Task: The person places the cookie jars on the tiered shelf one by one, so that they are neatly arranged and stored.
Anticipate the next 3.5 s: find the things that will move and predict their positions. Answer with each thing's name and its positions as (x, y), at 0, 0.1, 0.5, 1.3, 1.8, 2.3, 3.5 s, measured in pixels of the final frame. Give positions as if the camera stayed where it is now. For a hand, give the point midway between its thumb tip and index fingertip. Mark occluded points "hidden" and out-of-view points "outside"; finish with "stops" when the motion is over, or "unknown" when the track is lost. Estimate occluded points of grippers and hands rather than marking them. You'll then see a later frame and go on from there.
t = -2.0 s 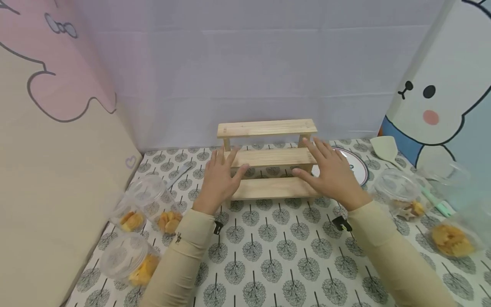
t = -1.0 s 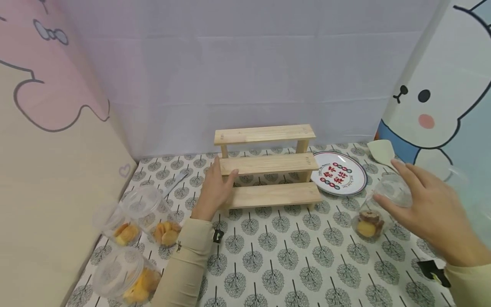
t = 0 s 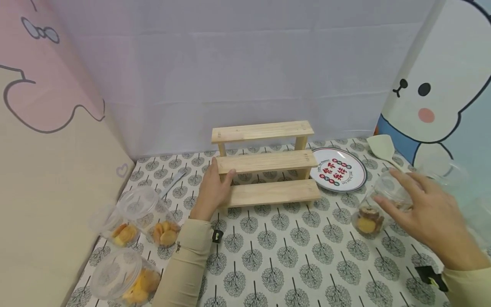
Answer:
clear jar with brown and yellow cookies: (381, 205) (381, 205) (380, 205) (383, 205) (386, 199) (382, 172) (303, 110)
right hand: (382, 183) (382, 183) (382, 183) (385, 182) (388, 172) (384, 143) (296, 75)

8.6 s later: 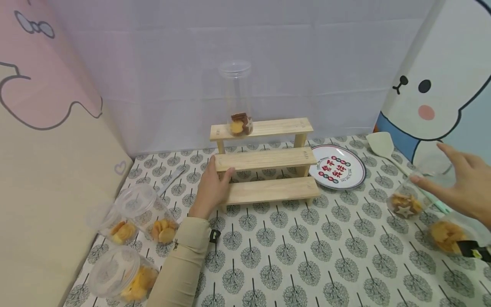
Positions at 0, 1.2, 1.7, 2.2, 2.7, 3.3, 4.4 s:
clear jar with star-shaped cookies: (420, 188) (420, 188) (422, 188) (422, 187) (421, 185) (407, 150) (331, 88)
right hand: (429, 157) (434, 162) (435, 164) (435, 162) (433, 155) (417, 118) (333, 51)

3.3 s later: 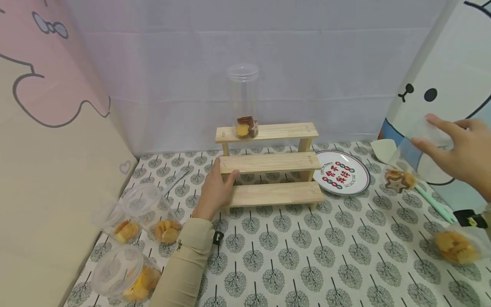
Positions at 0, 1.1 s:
clear jar with star-shaped cookies: (414, 157) (338, 94)
right hand: (423, 126) (341, 58)

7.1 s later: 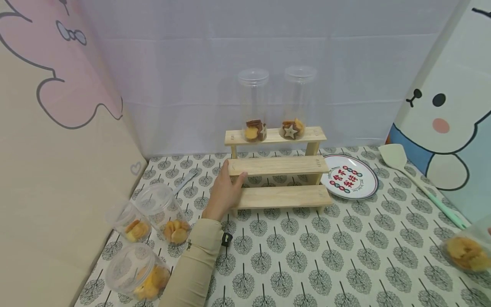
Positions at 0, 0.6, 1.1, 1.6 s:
clear jar with golden swirl cookies: (478, 245) (450, 208) (427, 178) (371, 141)

